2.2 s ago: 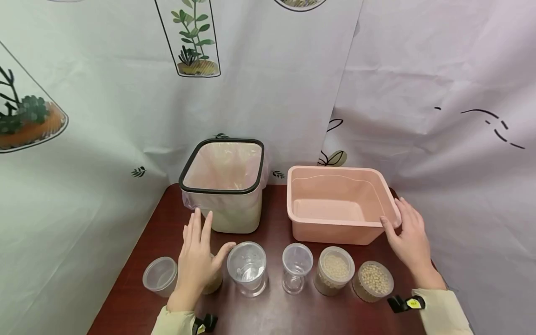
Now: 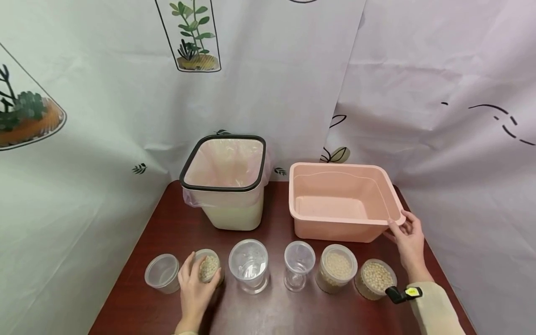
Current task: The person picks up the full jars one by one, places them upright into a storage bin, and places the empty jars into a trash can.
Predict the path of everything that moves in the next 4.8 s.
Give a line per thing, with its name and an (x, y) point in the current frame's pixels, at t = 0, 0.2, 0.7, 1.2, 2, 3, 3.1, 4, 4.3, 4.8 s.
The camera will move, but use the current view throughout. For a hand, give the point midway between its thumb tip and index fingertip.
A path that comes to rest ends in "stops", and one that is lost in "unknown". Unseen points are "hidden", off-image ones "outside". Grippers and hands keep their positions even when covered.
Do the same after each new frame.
clear lidded jar of beans: (208, 269) (205, 268) (198, 257) (207, 242) (258, 212) (290, 194) (294, 192) (316, 188) (319, 191) (321, 198)
left hand: (206, 268) (202, 267) (192, 256) (199, 240) (251, 210) (288, 191) (293, 189) (317, 181) (321, 183) (325, 193)

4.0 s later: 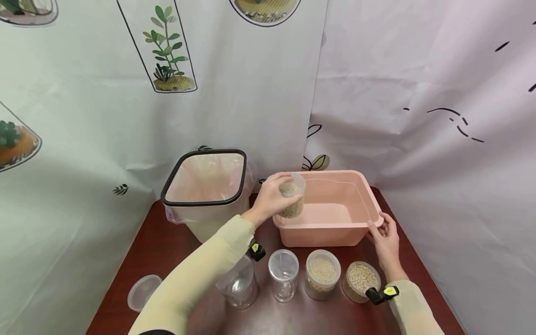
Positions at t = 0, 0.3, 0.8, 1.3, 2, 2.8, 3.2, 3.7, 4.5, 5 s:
clear lidded jar of beans: (291, 195) (295, 198) (299, 205) (299, 209) (301, 218) hidden hidden hidden (292, 219) (292, 219)
left hand: (295, 189) (300, 190) (305, 199) (304, 209) (302, 221) (304, 212) (306, 209) (310, 211) (325, 235) (339, 255)

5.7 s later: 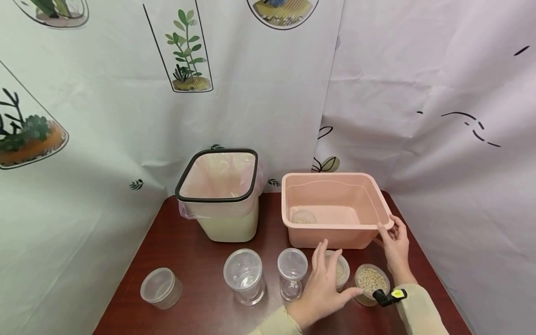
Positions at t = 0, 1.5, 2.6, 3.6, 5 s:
tall clear lidded jar of beans: (334, 274) (332, 272) (339, 277) (345, 259) (343, 217)
left hand: (350, 274) (337, 280) (344, 286) (350, 268) (348, 210)

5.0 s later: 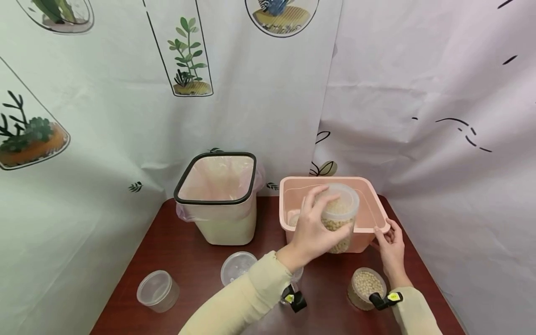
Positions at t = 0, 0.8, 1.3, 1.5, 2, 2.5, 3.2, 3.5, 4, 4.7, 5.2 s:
tall clear lidded jar of beans: (338, 219) (337, 204) (334, 199) (332, 197) (331, 198) (336, 202) (338, 207) (341, 211) (339, 216) (333, 220) (332, 219)
left hand: (343, 212) (339, 199) (335, 195) (335, 193) (333, 192) (338, 200) (339, 206) (341, 214) (343, 217) (326, 224) (330, 217)

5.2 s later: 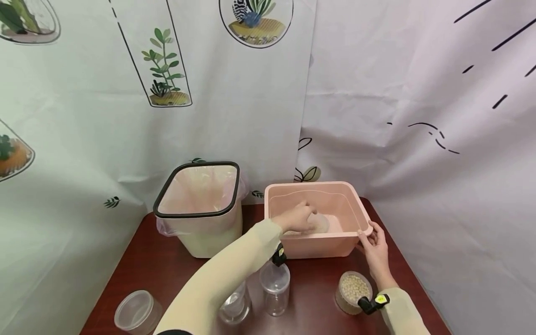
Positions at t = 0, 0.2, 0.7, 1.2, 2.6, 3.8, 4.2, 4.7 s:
short clear jar of beans: (353, 292) (353, 292) (353, 292) (353, 292) (353, 292) (354, 290) (354, 285) (352, 279)
left hand: (314, 221) (316, 221) (332, 226) (354, 241) (358, 290) (362, 299) (361, 293) (360, 286)
right hand: (364, 228) (364, 228) (369, 230) (380, 236) (400, 252) (394, 247) (388, 242) (378, 233)

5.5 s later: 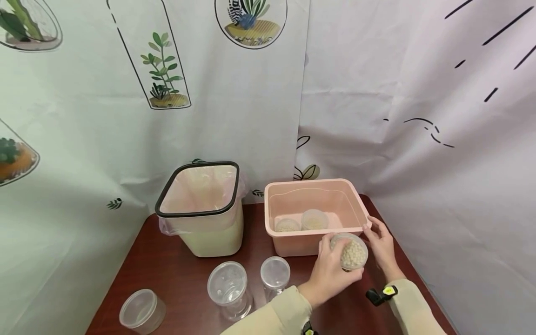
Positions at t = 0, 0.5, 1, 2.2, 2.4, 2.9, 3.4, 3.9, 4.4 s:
short clear jar of beans: (348, 253) (348, 238) (350, 222) (351, 203) (350, 204) (349, 214) (349, 218) (350, 220) (346, 222)
left hand: (356, 260) (354, 242) (356, 222) (356, 203) (353, 204) (352, 216) (352, 217) (350, 222) (347, 222)

